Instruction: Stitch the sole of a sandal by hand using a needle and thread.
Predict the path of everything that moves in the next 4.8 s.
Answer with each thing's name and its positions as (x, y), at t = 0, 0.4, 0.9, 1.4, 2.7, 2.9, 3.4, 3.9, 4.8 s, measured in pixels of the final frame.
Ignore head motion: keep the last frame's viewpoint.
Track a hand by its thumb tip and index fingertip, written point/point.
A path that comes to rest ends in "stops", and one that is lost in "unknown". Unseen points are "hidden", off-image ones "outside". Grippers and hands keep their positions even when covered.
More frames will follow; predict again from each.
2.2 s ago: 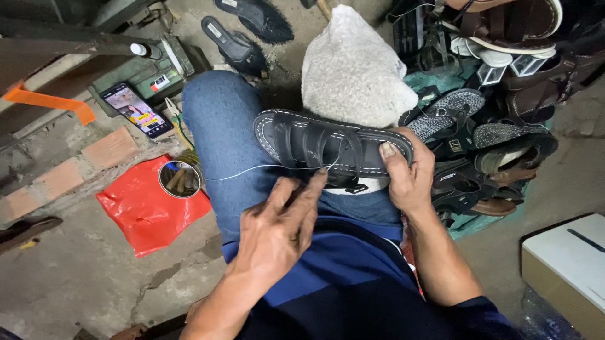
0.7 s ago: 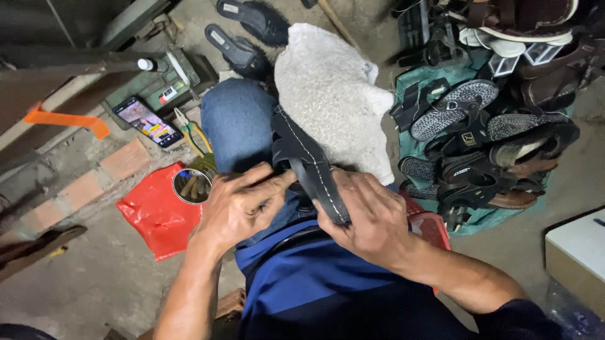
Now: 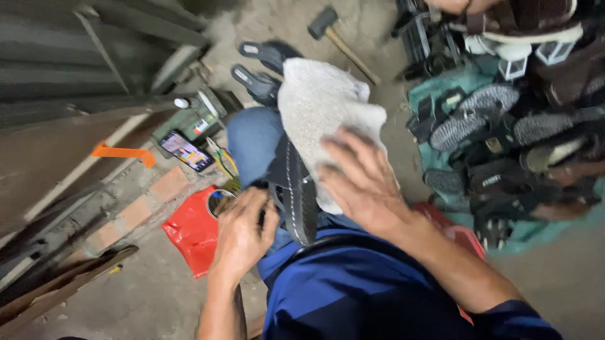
black sandal with white stitching: (295, 189) (299, 187) (298, 182) (294, 178) (295, 182) (296, 182) (308, 177) (301, 184) (307, 176)
stitching awl needle: (275, 202) (270, 209) (271, 199) (272, 190) (268, 218) (276, 209) (223, 256) (190, 254) (285, 220)
white thread: hidden (317, 178) (314, 173) (316, 174) (242, 212) (240, 213) (261, 223) (252, 206) (242, 213)
left hand: (271, 199)/(270, 207) (286, 212)/(278, 207) (288, 193)/(277, 201) (288, 191)/(274, 198) (274, 208)/(280, 193) (277, 197)/(278, 178) (242, 251)/(246, 255) (196, 237)/(189, 242) (296, 213)/(303, 200)
right hand: (323, 181)/(322, 175) (337, 191)/(325, 184) (328, 181)/(319, 167) (331, 179)/(317, 149) (307, 241)/(314, 180) (309, 230)/(317, 169) (331, 220)/(329, 176) (379, 163)/(394, 135) (318, 235)/(322, 180)

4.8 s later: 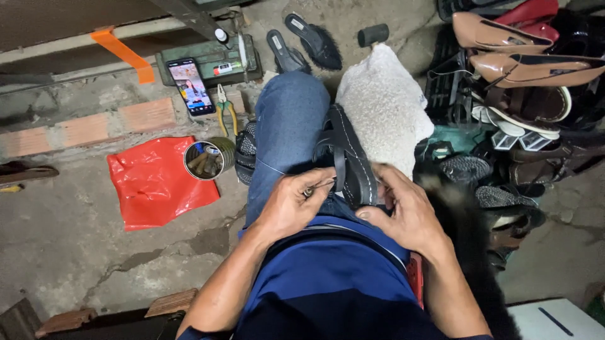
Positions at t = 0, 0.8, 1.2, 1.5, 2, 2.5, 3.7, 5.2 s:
black sandal with white stitching: (348, 157) (367, 154) (372, 152) (371, 152) (367, 156) (353, 154) (345, 154) (337, 154)
stitching awl needle: (314, 189) (332, 186) (340, 172) (341, 170) (324, 178) hidden (318, 162) (274, 191)
white thread: (272, 167) (292, 168) (289, 165) (292, 164) (353, 170) hidden (363, 154) (321, 163)
left hand: (327, 187)/(341, 176) (345, 199)/(358, 183) (342, 182)/(361, 171) (346, 179)/(363, 170) (333, 169)/(355, 163) (332, 164)/(351, 164) (328, 163)/(314, 161) (299, 182)/(296, 194)
right hand: (350, 212)/(364, 165) (404, 190)/(400, 196) (420, 179)/(410, 195) (422, 179)/(409, 194) (375, 189)/(385, 181) (352, 186)/(373, 169) (384, 187)/(373, 183) (416, 224)/(401, 228)

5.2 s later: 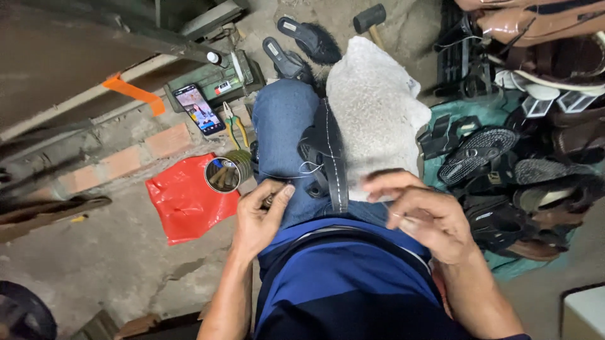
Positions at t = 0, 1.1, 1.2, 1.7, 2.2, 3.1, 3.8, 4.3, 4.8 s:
black sandal with white stitching: (327, 156) (331, 151) (333, 151) (330, 153) (331, 151) (338, 150) (340, 150) stops
stitching awl needle: (269, 201) (319, 188) (322, 188) (333, 189) (329, 173) (320, 162) (313, 175) (314, 181) (283, 191)
white thread: (304, 170) (365, 193) (367, 194) (364, 192) (360, 191) (369, 185) (310, 183) (268, 181) (316, 175)
left hand: (293, 189)/(291, 201) (332, 179)/(326, 195) (335, 184)/(330, 195) (334, 191)/(334, 194) (323, 165)/(316, 171) (333, 161)/(326, 145) (333, 167)/(313, 184) (326, 179)/(327, 174) (295, 180)/(292, 169)
right hand: (400, 223)/(388, 228) (339, 209)/(375, 205) (340, 210)/(375, 205) (340, 208)/(369, 202) (338, 205)/(365, 200) (346, 196)/(379, 198) (353, 195)/(385, 195) (366, 198)/(382, 188) (365, 197)/(381, 189)

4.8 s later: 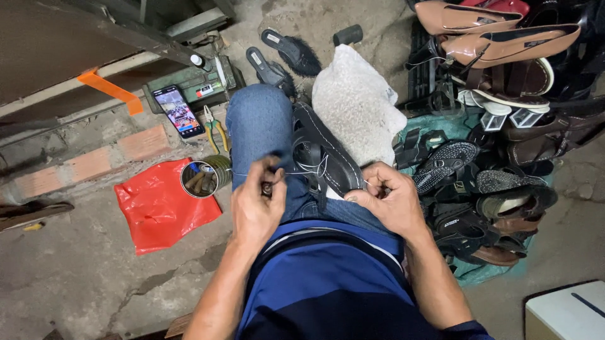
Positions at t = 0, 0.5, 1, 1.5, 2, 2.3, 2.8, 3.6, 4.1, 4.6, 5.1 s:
black sandal with white stitching: (326, 153) (325, 152) (326, 150) (326, 150) (325, 150) (325, 149) (315, 153) (321, 154) (314, 158) stops
stitching awl needle: (268, 187) (321, 192) (326, 190) (325, 189) (324, 187) (312, 176) (306, 192) (285, 200) (100, 240) (291, 202) (311, 203)
white thread: (301, 172) (266, 175) (262, 175) (263, 175) (264, 175) (258, 175) (268, 174) (262, 176) (223, 200) (295, 183) (257, 190)
left hand: (280, 176)/(277, 165) (324, 185)/(322, 183) (319, 178)/(322, 166) (323, 174)/(320, 169) (328, 174)/(325, 170) (319, 170)/(322, 165) (305, 180)/(294, 199) (312, 190)/(310, 197) (109, 227)/(107, 257) (290, 198)/(294, 194) (312, 204)/(325, 179)
right hand: (347, 195)/(363, 187) (345, 196)/(361, 188) (345, 195)/(361, 187) (344, 196)/(362, 188) (342, 194)/(358, 182) (344, 195)/(359, 181) (332, 201)/(351, 166) (337, 199)/(351, 165) (425, 163)/(433, 152) (351, 175)/(352, 184) (378, 179)/(378, 157)

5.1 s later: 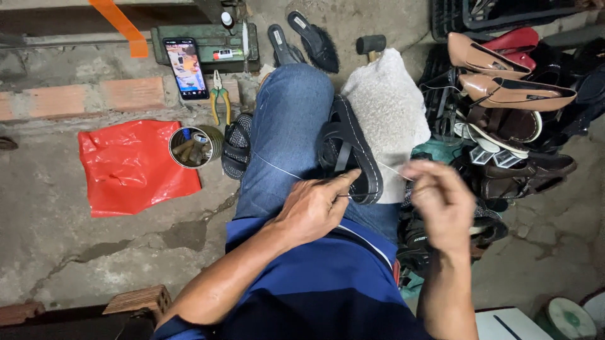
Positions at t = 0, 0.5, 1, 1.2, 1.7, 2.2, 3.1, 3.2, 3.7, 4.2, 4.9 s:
black sandal with white stitching: (352, 151) (362, 145) (372, 154) (374, 161) (395, 187) (404, 195) (385, 178) (384, 173) (385, 171) (372, 154) (384, 147)
stitching awl needle: (338, 195) (361, 191) (284, 124) (203, 109) (168, 60) (170, 59) (229, 152) (227, 148) (244, 134) (283, 155) (356, 171)
white thread: (284, 170) (286, 166) (327, 168) (315, 175) (333, 198) (336, 204) (323, 176) (320, 171) (319, 166) (336, 156) (327, 150)
left hand: (340, 196)/(358, 174) (362, 192)/(381, 171) (286, 143)/(296, 141) (206, 116)/(213, 103) (179, 64)/(163, 41) (176, 58)/(171, 36) (243, 146)/(245, 147) (237, 139)/(242, 140) (254, 134)/(246, 119) (288, 167)/(296, 143) (353, 186)/(384, 159)
right hand: (412, 185)/(414, 164) (383, 198)/(388, 203) (408, 201)/(402, 204) (418, 210)/(410, 216) (448, 231)/(432, 232) (452, 232)/(434, 235) (443, 214)/(428, 224) (438, 206)/(432, 225) (415, 197)/(419, 203) (398, 179)/(393, 191) (406, 170)/(393, 187)

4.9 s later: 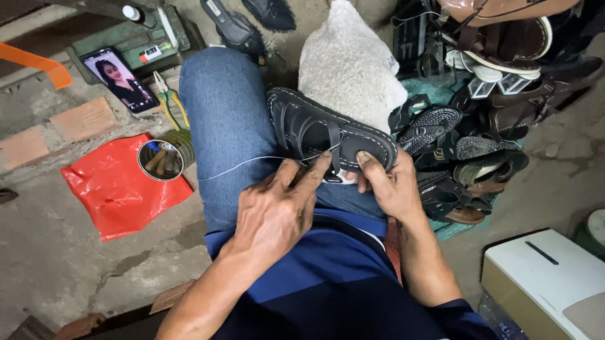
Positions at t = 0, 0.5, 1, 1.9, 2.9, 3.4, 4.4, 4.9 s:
black sandal with white stitching: (331, 132) (332, 133) (315, 143) (293, 153) stops
stitching awl needle: (301, 173) (303, 169) (279, 164) (270, 168) (277, 163) (283, 160) (227, 191) (274, 180)
white thread: (260, 158) (259, 160) hidden hidden (315, 153) (317, 152) (272, 158) (279, 168)
left hand: (304, 188)/(327, 153) (307, 183)/(327, 149) (285, 178)/(314, 160) (274, 176)/(267, 161) (278, 165)/(269, 175) (290, 167)/(279, 173) (252, 179)/(241, 202) (275, 179)/(278, 178)
right hand: (361, 155)/(352, 176) (361, 156)/(353, 178) (326, 180)/(345, 173) (367, 163)/(368, 150) (327, 161)/(323, 149) (335, 159)/(322, 151) (342, 190)/(332, 189) (298, 208)/(326, 153)

